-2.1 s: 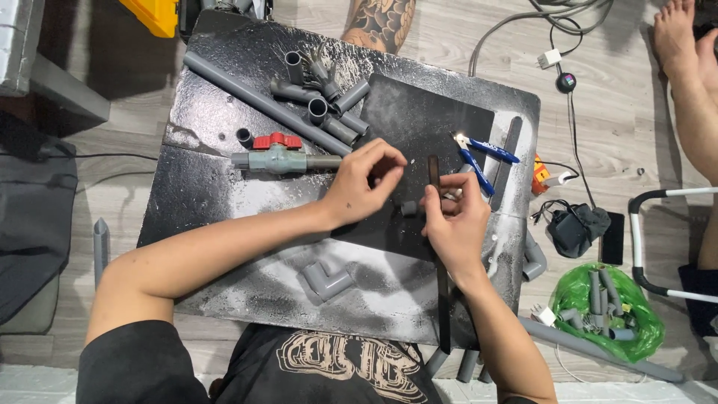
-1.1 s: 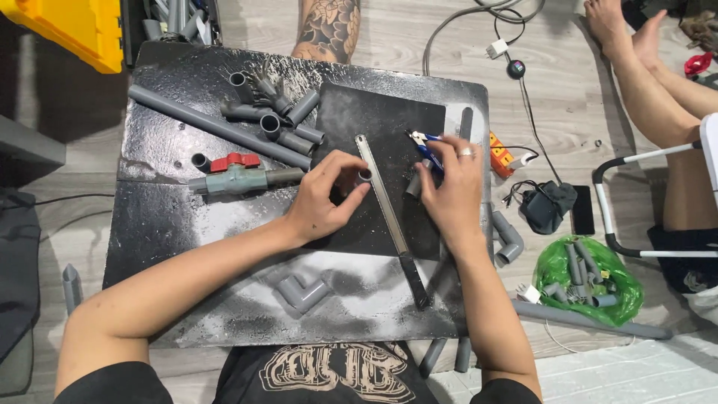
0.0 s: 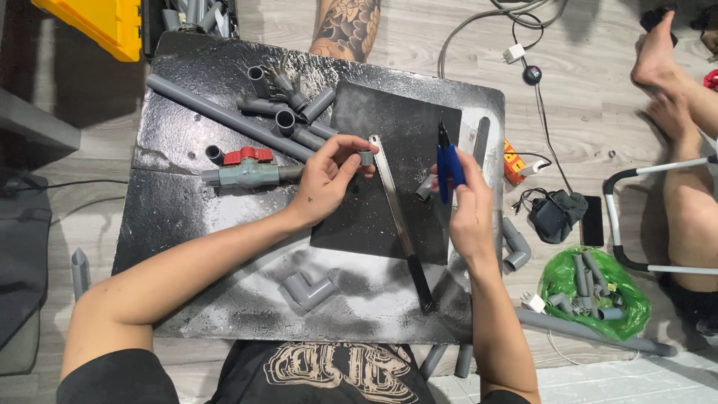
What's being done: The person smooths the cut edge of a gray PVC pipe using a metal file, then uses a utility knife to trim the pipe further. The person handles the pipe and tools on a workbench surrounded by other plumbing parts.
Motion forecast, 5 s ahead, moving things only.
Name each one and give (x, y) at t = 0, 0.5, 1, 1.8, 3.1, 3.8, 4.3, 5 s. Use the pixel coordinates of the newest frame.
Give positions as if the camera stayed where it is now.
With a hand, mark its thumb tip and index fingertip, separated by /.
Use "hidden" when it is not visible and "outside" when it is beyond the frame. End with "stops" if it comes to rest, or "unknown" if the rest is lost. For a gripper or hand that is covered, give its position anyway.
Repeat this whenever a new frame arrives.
blue-handled cutting pliers: (448, 160) (400, 198) (392, 201) stops
right hand: (459, 190)/(442, 150) (394, 199)/(391, 184) (382, 199)/(376, 187) (383, 198)/(379, 187) (386, 198)/(379, 196) stops

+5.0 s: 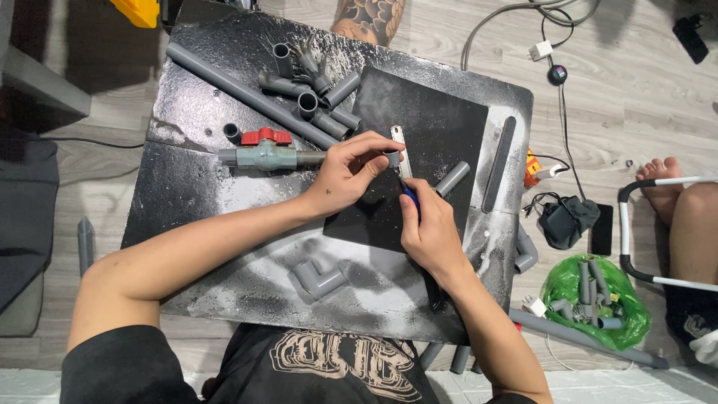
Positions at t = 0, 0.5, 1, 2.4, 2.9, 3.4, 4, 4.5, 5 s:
left hand: (389, 155)/(403, 146) (391, 157)/(404, 150) (391, 158)/(404, 150) (392, 165)/(405, 156) (390, 154)/(403, 140) (387, 153)/(399, 140) (396, 168)/(398, 148) (385, 147)/(394, 142) (387, 149)/(396, 145)
right hand: (404, 190)/(395, 188) (406, 191)/(397, 188) (406, 190)/(395, 187) (405, 191)/(395, 190) (409, 196)/(396, 187) (419, 192)/(405, 181) (426, 189)/(409, 179) (416, 193)/(398, 186) (412, 195)/(396, 189)

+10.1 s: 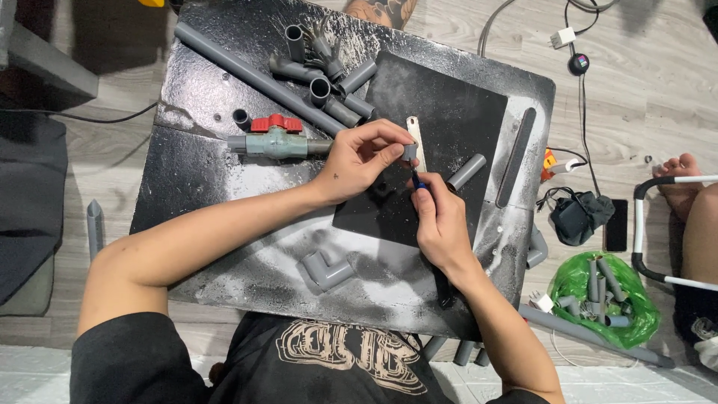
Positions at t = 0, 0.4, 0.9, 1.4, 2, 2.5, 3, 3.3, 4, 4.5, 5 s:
left hand: (402, 144)/(412, 142) (403, 145)/(412, 143) (404, 148)/(413, 148) (404, 148)/(413, 148) (403, 143)/(414, 142) (404, 144)/(413, 144) (404, 148)/(413, 145) (404, 149)/(413, 147) (406, 148)/(412, 130) (405, 145)/(405, 127) (401, 145)/(416, 127)

